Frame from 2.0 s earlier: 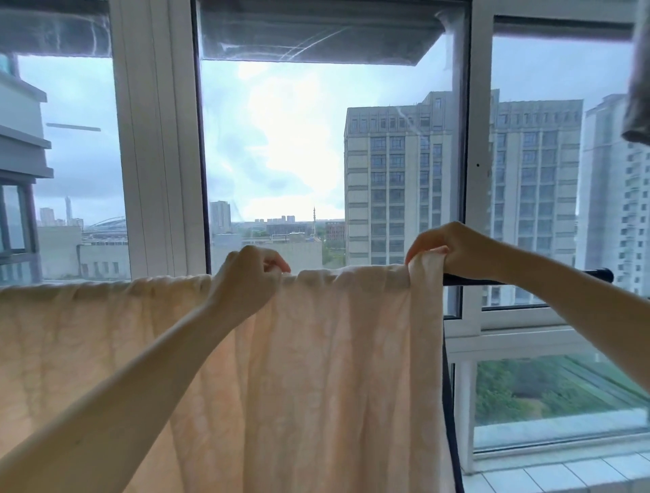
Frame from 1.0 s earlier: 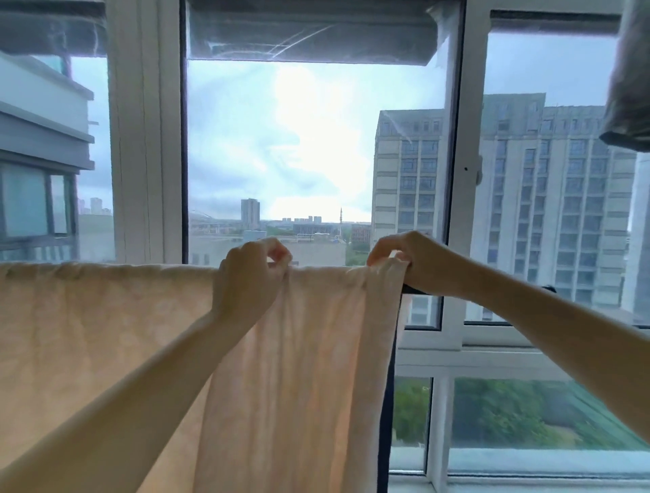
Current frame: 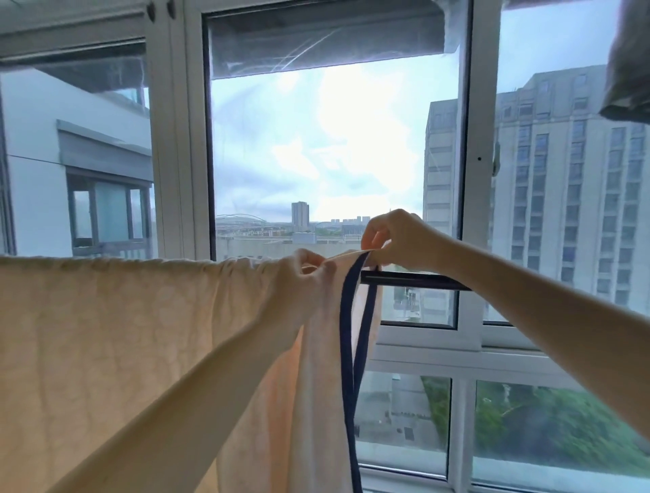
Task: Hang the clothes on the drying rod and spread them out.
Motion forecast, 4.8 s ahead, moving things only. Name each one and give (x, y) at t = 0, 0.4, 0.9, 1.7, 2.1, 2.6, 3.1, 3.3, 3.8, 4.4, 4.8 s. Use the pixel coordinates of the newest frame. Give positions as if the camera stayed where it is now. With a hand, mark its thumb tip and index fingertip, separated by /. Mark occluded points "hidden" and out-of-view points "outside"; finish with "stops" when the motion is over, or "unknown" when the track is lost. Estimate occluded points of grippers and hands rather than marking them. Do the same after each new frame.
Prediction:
peach leaf-patterned sheet with navy trim: (178, 361) (189, 359) (240, 374) (266, 378) (265, 372) (270, 364) (272, 358) (273, 366) (280, 364) (279, 386) (274, 399)
left hand: (334, 259)/(333, 262) (349, 277)/(343, 264) (399, 264)/(377, 276) (390, 279)/(382, 277) (397, 295)/(384, 296) (415, 282)/(398, 295) (426, 267)/(423, 257) (442, 304)/(431, 292) (445, 260)/(432, 270) (447, 337)/(435, 328) (423, 364)/(411, 376)
right hand: (358, 262)/(364, 253) (376, 260)/(374, 246) (406, 258)/(408, 263) (447, 285)/(436, 283) (442, 320)/(419, 306) (442, 309)/(420, 303) (464, 285)/(472, 283) (450, 308)/(445, 297) (464, 293)/(458, 291) (446, 373)/(451, 372) (441, 389)/(447, 397)

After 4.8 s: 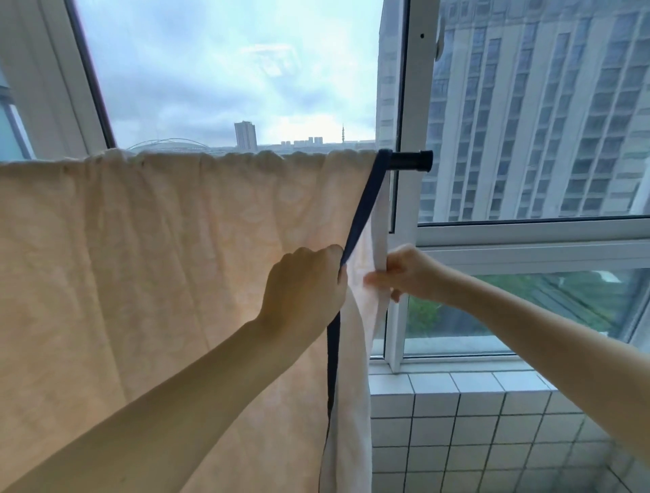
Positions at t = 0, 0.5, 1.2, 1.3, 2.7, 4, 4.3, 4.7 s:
peach leaf-patterned sheet with navy trim: (183, 310) (189, 313) (202, 321) (202, 322) (204, 332) (209, 323) stops
left hand: (343, 256)/(332, 270) (341, 291)/(334, 294) (368, 328)/(357, 334) (372, 334)/(360, 337) (228, 385)/(192, 377) (264, 475)/outside outside outside
right hand: (365, 281)/(370, 288) (365, 269)/(377, 280) (374, 312)/(376, 304) (376, 299)/(386, 278) (381, 383)/(385, 395) (409, 419)/(409, 426) (415, 437)/(414, 449) (408, 449)/(399, 440)

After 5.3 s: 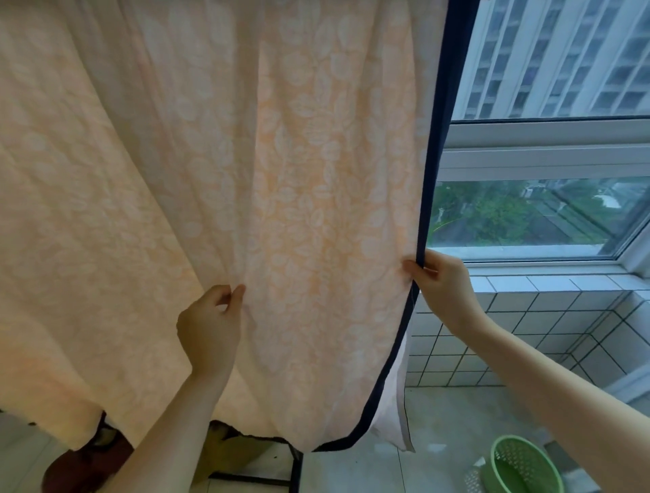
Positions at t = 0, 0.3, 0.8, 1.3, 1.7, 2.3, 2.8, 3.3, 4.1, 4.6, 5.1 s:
peach leaf-patterned sheet with navy trim: (218, 208) (224, 207) (222, 214) (209, 226) (219, 214) (234, 161) (231, 161) (183, 176) (56, 199) (87, 194) (54, 177)
left hand: (239, 285)/(236, 298) (257, 298)/(254, 311) (269, 327)/(259, 347) (254, 259)/(245, 256) (253, 127)/(233, 97) outside outside outside outside (36, 88)/(56, 88) outside
right hand: (406, 261)/(407, 268) (420, 261)/(419, 268) (417, 282)/(415, 288) (418, 241)/(413, 235) (440, 121)/(432, 114) outside outside outside outside (73, 33)/(88, 36) outside

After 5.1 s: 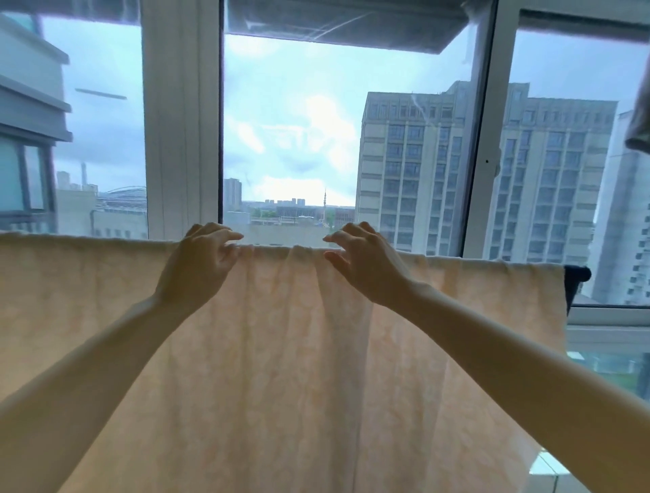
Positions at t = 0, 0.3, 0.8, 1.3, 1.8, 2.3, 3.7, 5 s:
peach leaf-patterned sheet with navy trim: (284, 371) (275, 366) (264, 369) (289, 358) (349, 349) (376, 352) (155, 350) outside
left hand: (239, 245)/(238, 236) (223, 244)/(225, 241) (216, 267)/(219, 266) (288, 249)/(288, 243) (355, 245)/(356, 246) (400, 245)/(396, 249) (110, 246)/(115, 240) outside
right hand: (325, 250)/(327, 232) (310, 241)/(309, 241) (303, 254)/(302, 247) (374, 254)/(368, 246) (439, 253)/(434, 252) (471, 243)/(463, 245) (158, 248)/(168, 242) outside

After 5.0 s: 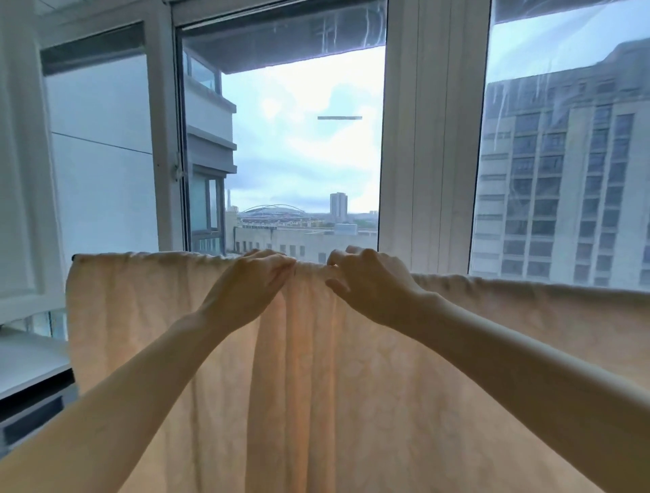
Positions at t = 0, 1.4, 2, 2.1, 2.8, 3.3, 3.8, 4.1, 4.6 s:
peach leaf-patterned sheet with navy trim: (350, 386) (234, 348) (172, 338) (169, 335) (172, 328) (149, 324) (120, 315) (115, 311) (100, 331)
left hand: (289, 266)/(294, 257) (166, 258)/(179, 246) (127, 256)/(132, 253) (123, 252)/(128, 250) (86, 262)/(78, 249) (73, 261)/(55, 277) (72, 247)/(80, 244) (40, 238)/(42, 231) (11, 291)/(16, 299)
right hand: (321, 274)/(326, 258) (190, 258)/(200, 243) (147, 255)/(157, 250) (152, 250)/(153, 252) (114, 255)/(125, 247) (111, 248)/(119, 252) (108, 239)/(110, 243) (108, 231)/(102, 236) (89, 244)/(79, 247)

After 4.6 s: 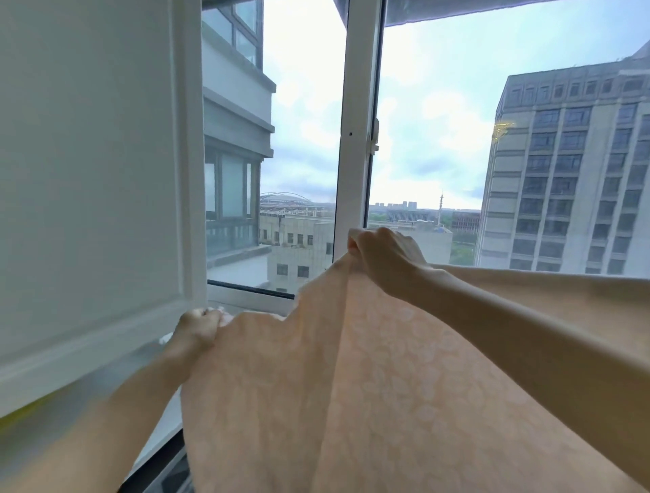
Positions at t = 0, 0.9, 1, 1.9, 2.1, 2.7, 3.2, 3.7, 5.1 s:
peach leaf-patterned sheet with navy trim: (411, 391) (463, 405) (470, 405) (480, 433) (482, 435) (529, 450) (543, 425) (615, 427) outside
left hand: (222, 310)/(229, 324) (332, 293)/(333, 293) (323, 284)/(325, 284) (334, 280)/(329, 274) (332, 274)/(331, 268) (331, 288)/(323, 279) (407, 290)/(414, 272) (476, 294)/(478, 272) (570, 275)/(547, 282)
right hand: (366, 247)/(361, 253) (376, 269)/(376, 268) (388, 264)/(388, 265) (420, 268)/(416, 262) (428, 266)/(429, 268) (423, 299)/(422, 299) (481, 279)/(473, 267) (589, 284)/(587, 284) outside

